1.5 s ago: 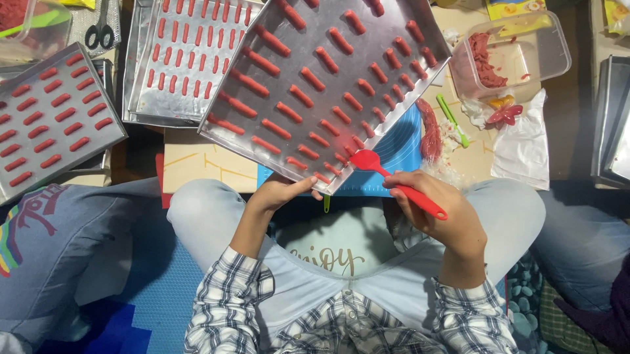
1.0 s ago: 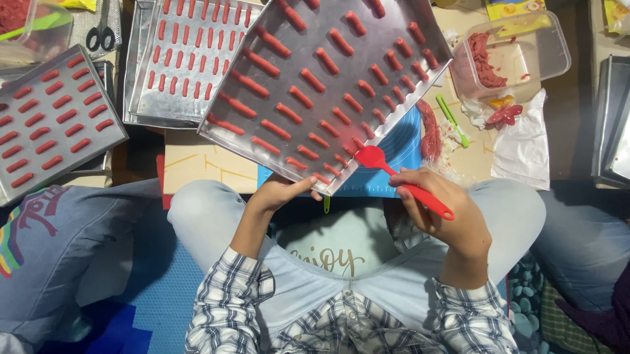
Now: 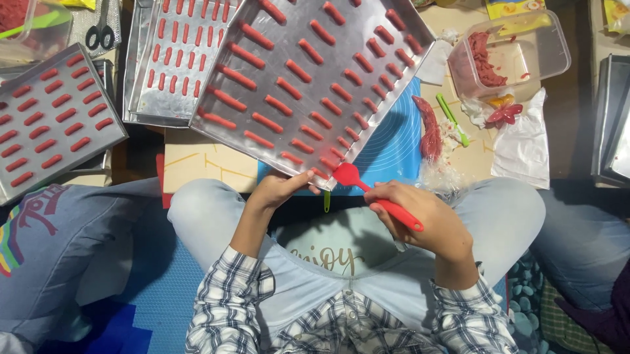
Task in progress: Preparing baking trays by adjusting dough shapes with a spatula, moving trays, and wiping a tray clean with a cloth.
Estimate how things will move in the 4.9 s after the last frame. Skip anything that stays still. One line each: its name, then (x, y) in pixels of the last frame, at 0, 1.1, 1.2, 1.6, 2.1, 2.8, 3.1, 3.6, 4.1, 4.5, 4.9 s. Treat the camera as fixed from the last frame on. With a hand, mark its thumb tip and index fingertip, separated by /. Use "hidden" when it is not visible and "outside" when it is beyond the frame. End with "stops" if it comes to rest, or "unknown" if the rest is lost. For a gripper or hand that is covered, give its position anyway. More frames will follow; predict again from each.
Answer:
metal tray filled with red dough sticks: (313, 77) (275, 91) (267, 82) (165, 9) (148, 28) (207, 11) (204, 15) (204, 15) (204, 15) (211, 12) (210, 11)
red silicone spatula: (374, 195) (361, 143) (362, 145) (363, 135) stops
metal tray with short red dough sticks: (179, 57) (179, 57) (179, 57) (179, 57) (179, 57) (179, 57) (179, 57) (179, 57) (179, 57) (198, 86) (193, 87)
left hand: (308, 175)/(312, 158) (285, 140)/(290, 150) (288, 141)/(291, 143) (192, 64)/(190, 72) (191, 62)/(192, 70) (218, 50)/(217, 57) (223, 77)/(217, 63) (127, 113)/(117, 97) (153, 104)/(138, 99) (149, 103)/(141, 106) (149, 109)/(138, 96)
right hand: (374, 206)/(370, 198) (378, 159)/(369, 149) (377, 159)/(370, 150) (376, 156)/(372, 149) (377, 152)/(371, 146) (377, 151)/(373, 144) (379, 146)/(375, 140) (322, 133)/(317, 121) (265, 65)/(274, 75) (273, 64)/(276, 64) (268, 60)/(274, 63)

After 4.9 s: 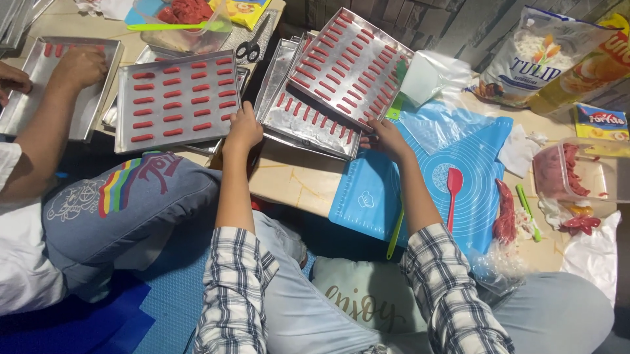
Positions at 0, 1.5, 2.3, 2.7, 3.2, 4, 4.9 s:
metal tray filled with red dough sticks: (351, 68) (353, 70) (360, 88) stops
empty metal baking tray: (273, 87) (246, 137) (357, 104) (402, 151) (437, 155) (477, 181) (477, 184)
white wiping tissue: (518, 150) (518, 150) (518, 150) (518, 150) (518, 152) outside (557, 128)
metal tray with short red dough sticks: (311, 118) (324, 118) (316, 144) stops
left hand: (254, 124)/(250, 112) (182, 138)/(196, 112) (239, 144)/(248, 93) (312, 155)/(314, 138) (343, 175)/(345, 161) (381, 220)/(383, 195) (381, 222)/(385, 195)
right hand: (367, 116)/(367, 120) (388, 98)/(373, 103) (394, 144)/(388, 139) (470, 178)/(475, 170) (476, 179)/(486, 177) (477, 165)/(484, 135) (451, 144)/(451, 119)

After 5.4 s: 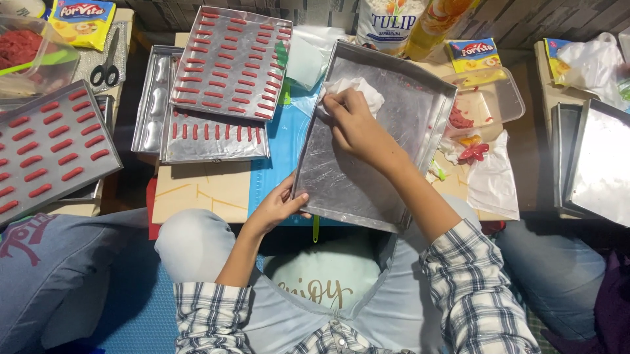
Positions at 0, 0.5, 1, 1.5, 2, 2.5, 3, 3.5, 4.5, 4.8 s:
empty metal baking tray: (372, 138) (373, 126) (366, 119) (366, 123) (362, 128) (362, 127) (358, 133) (360, 137) (349, 118) (354, 117)
white wiping tissue: (354, 96) (335, 124) (323, 147) (326, 152) (320, 155) (333, 151) (347, 149) (313, 146) (279, 189) (277, 192)
left hand: (307, 196)/(307, 169) (304, 195)/(305, 172) (303, 195)/(300, 172) (303, 194)/(295, 165) (304, 189)/(301, 162) (304, 189)/(301, 160) (303, 189)/(300, 160) (306, 189)/(303, 162) (294, 186)/(289, 156) (279, 170)/(287, 153)
right hand: (338, 122)/(322, 100) (325, 144)/(304, 121) (311, 161)/(290, 138) (306, 160)/(304, 160) (333, 141)/(321, 122) (342, 147)/(342, 115) (359, 128)/(352, 123) (329, 139)/(320, 131) (297, 197)/(291, 197) (299, 197)/(285, 195)

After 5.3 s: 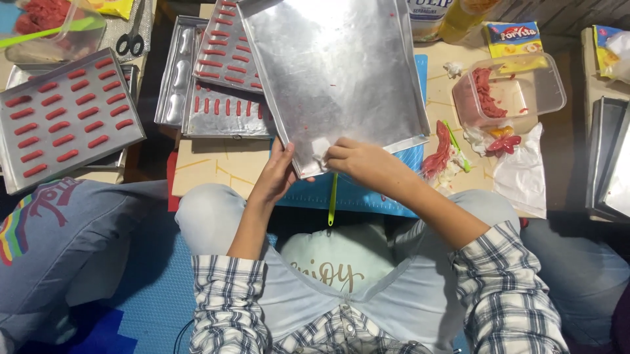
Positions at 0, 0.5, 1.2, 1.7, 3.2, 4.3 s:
empty metal baking tray: (337, 77) (332, 78) (330, 83) (364, 104) (375, 118) (348, 102)
white wiping tissue: (321, 150) (353, 137) (419, 101) (424, 98) (322, 151) (376, 150)
left hand: (290, 143)/(293, 126) (286, 139)/(289, 121) (289, 141)/(291, 126) (307, 153)/(314, 142) (320, 174)/(326, 162) (302, 158)/(307, 147)
right hand: (342, 164)/(329, 165) (377, 147)/(368, 151) (426, 112)/(425, 98) (419, 106)/(420, 90) (330, 166)/(331, 163) (387, 154)/(379, 152)

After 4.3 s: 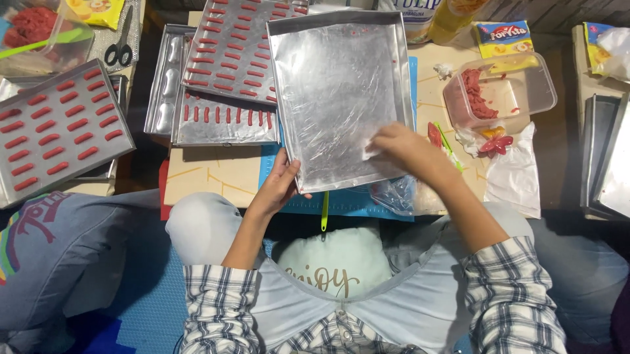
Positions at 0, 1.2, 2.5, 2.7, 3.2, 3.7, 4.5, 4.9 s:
empty metal baking tray: (342, 102) (316, 97) (317, 96) (335, 104) (338, 110) (343, 116) (320, 100) (334, 108)
white wiping tissue: (371, 150) (383, 132) (389, 136) (392, 127) (413, 112) (409, 125) (379, 159) (355, 164)
left hand: (296, 160)/(302, 148) (295, 171)/(282, 141) (300, 179)/(288, 143) (302, 183)/(296, 147) (300, 182)/(289, 141) (283, 173)/(280, 143) (298, 180)/(298, 168) (295, 165)/(307, 161)
right hand: (382, 154)/(373, 152) (395, 142)/(386, 132) (403, 135)/(395, 130) (405, 129)/(400, 127) (416, 123)/(415, 102) (408, 131)/(406, 110) (382, 156)/(375, 142) (360, 161)/(349, 155)

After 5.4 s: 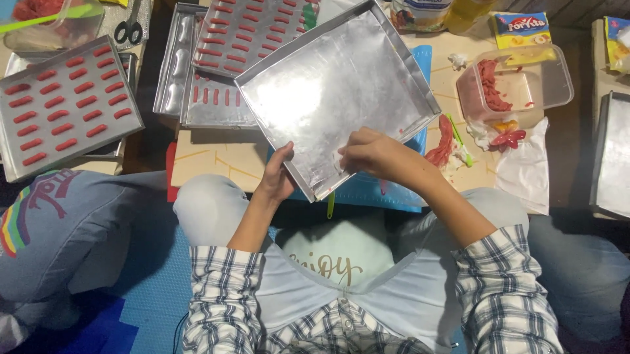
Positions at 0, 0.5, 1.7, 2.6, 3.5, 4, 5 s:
empty metal baking tray: (337, 98) (345, 100) (336, 88) (337, 86) (333, 93) (337, 95) (349, 107)
white wiping tissue: (341, 160) (321, 160) (313, 178) (338, 170) (412, 111) (420, 99) (422, 97)
left hand: (287, 142)/(308, 136) (294, 142)/(318, 140) (284, 139)/(306, 129) (286, 140)/(306, 129) (283, 143)/(303, 131) (287, 143)/(308, 134) (302, 155)/(307, 143)
right hand: (347, 170)/(351, 170) (328, 163)/(323, 153) (318, 185)/(311, 178) (356, 169)/(345, 174) (423, 115)/(418, 128) (423, 102)/(420, 107) (434, 105)/(423, 88)

